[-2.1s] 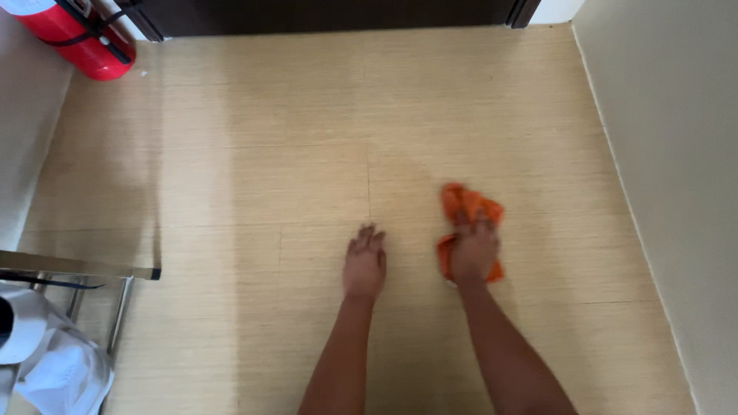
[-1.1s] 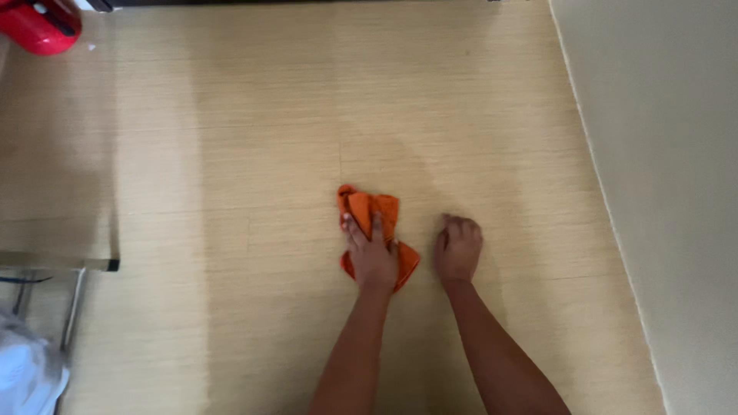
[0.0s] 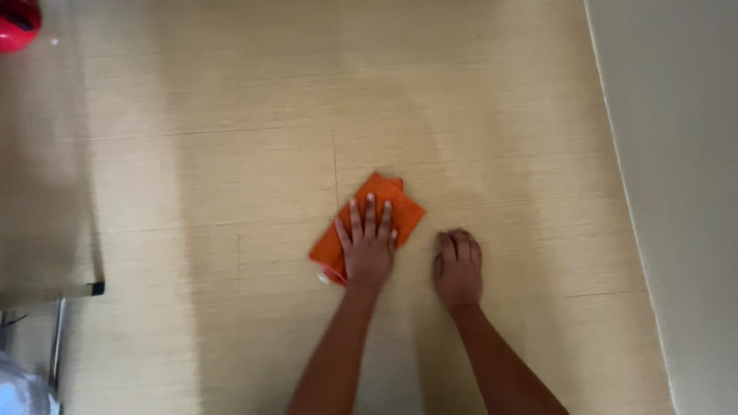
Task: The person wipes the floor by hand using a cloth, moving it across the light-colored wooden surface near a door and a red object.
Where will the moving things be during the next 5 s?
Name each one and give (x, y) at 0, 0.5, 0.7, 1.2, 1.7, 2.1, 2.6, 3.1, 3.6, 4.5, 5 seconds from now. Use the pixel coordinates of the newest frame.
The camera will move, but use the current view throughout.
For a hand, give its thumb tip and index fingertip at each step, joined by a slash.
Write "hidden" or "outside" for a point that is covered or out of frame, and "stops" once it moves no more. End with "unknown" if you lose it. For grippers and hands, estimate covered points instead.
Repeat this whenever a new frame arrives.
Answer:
orange cloth: (367, 227) (394, 200) (405, 219) (379, 229) (268, 224) (393, 248) (306, 232) (307, 236) (357, 259) (320, 241) (269, 262)
left hand: (393, 231)/(389, 203) (419, 219)/(427, 192) (425, 234)/(432, 212) (396, 231)/(396, 207) (281, 222)/(273, 201) (405, 251)/(414, 231) (327, 228)/(312, 205) (316, 235)/(318, 215) (373, 263)/(369, 243) (329, 242)/(328, 217) (287, 253)/(278, 237)
right hand: (443, 253)/(442, 235) (442, 257)/(443, 235) (444, 257)/(446, 239) (444, 253)/(445, 236) (443, 249)/(445, 232) (446, 250)/(448, 233) (445, 248)/(448, 232) (399, 251)/(395, 223) stops

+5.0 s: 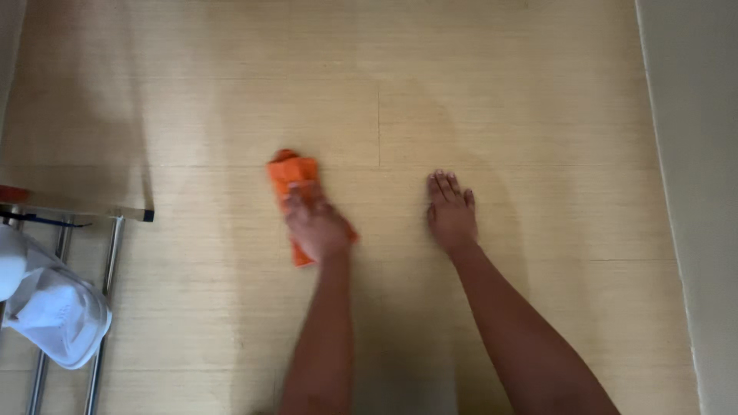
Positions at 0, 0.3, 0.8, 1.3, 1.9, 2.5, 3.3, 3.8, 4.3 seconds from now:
orange cloth: (304, 209) (363, 205) (320, 218) (350, 217) (380, 212) (377, 199) (403, 195) (320, 181) (311, 171)
left hand: (323, 202)/(315, 186) (373, 206)/(371, 182) (336, 206)/(314, 193) (361, 211)/(340, 187) (382, 213)/(387, 198) (393, 193)/(389, 173) (412, 203)/(417, 183) (332, 179)/(325, 152) (314, 172)/(309, 150)
right hand: (432, 206)/(429, 177) (428, 205)/(428, 180) (427, 210)/(425, 189) (428, 213)/(425, 194) (434, 214)/(429, 192) (430, 208)/(432, 182) (442, 193)/(449, 169) (418, 196)/(424, 169) (419, 196)/(426, 167)

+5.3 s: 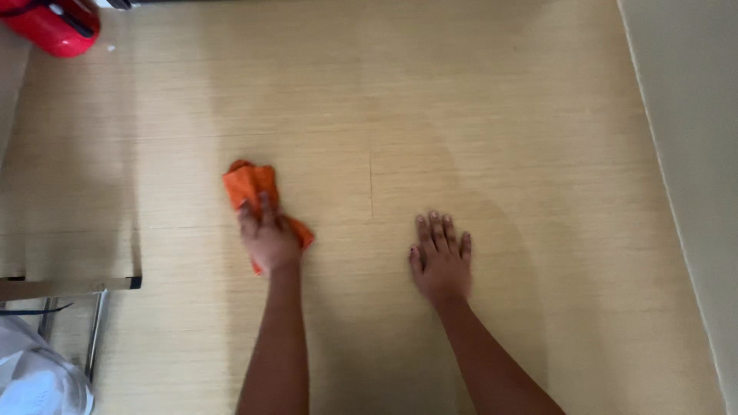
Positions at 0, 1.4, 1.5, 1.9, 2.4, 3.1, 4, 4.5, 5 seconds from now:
orange cloth: (263, 216) (307, 251) (301, 251) (409, 252) (335, 248) (320, 257) (346, 260) (418, 261) (387, 256)
left hand: (282, 211)/(267, 192) (360, 251)/(354, 229) (362, 250)/(358, 229) (416, 261)/(415, 239) (355, 253)/(350, 235) (340, 264)/(323, 240) (361, 267)/(356, 241) (378, 262)/(359, 241) (329, 273)/(311, 254)
right hand: (414, 249)/(419, 218) (417, 248)/(422, 220) (418, 248)/(422, 220) (432, 247)/(443, 218) (444, 253)/(441, 229) (445, 257)/(441, 233) (483, 248)/(476, 229) (416, 258)/(429, 229) (395, 260)/(383, 243)

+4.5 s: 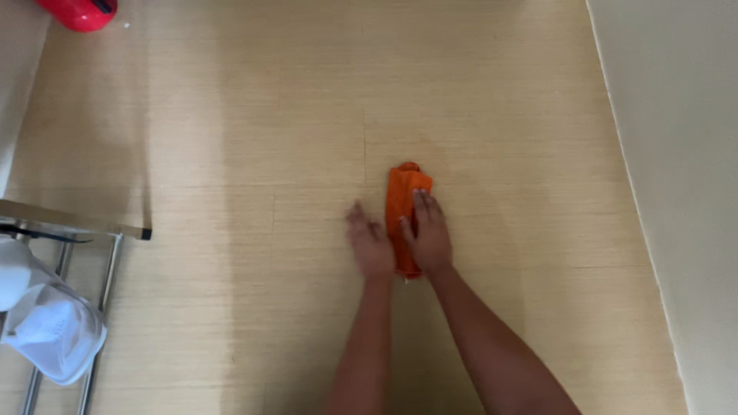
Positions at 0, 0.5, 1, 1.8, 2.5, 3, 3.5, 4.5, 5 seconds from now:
orange cloth: (406, 219) (377, 217) (372, 206) (366, 226) (448, 217) (411, 215) (362, 222) (355, 233) (482, 203)
left hand: (368, 218)/(352, 201) (324, 230)/(307, 215) (324, 232)/(306, 215) (325, 232)/(306, 214) (327, 232)/(307, 215) (324, 233)/(305, 215) (326, 233)/(306, 215) (326, 233)/(306, 216) (336, 234)/(323, 211)
right hand: (404, 215)/(416, 190) (385, 220)/(374, 205) (371, 214)/(371, 195) (373, 232)/(368, 212) (442, 219)/(449, 204) (413, 224)/(412, 206) (365, 235)/(351, 214) (359, 244)/(343, 227) (462, 201)/(483, 195)

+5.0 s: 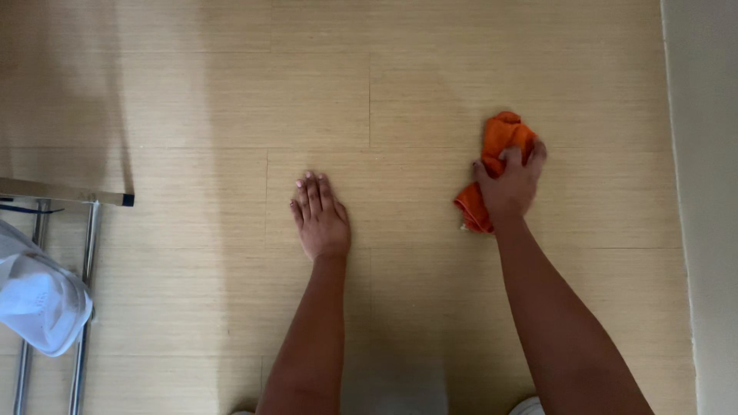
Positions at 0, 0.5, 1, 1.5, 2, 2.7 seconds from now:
orange cloth: (499, 171) (368, 217) (473, 179) (427, 177) (444, 167) (462, 175)
right hand: (476, 167)/(502, 161) (360, 217)/(354, 187) (482, 156)/(487, 143) (450, 154)/(436, 143) (468, 137)/(456, 121) (463, 161)/(461, 147)

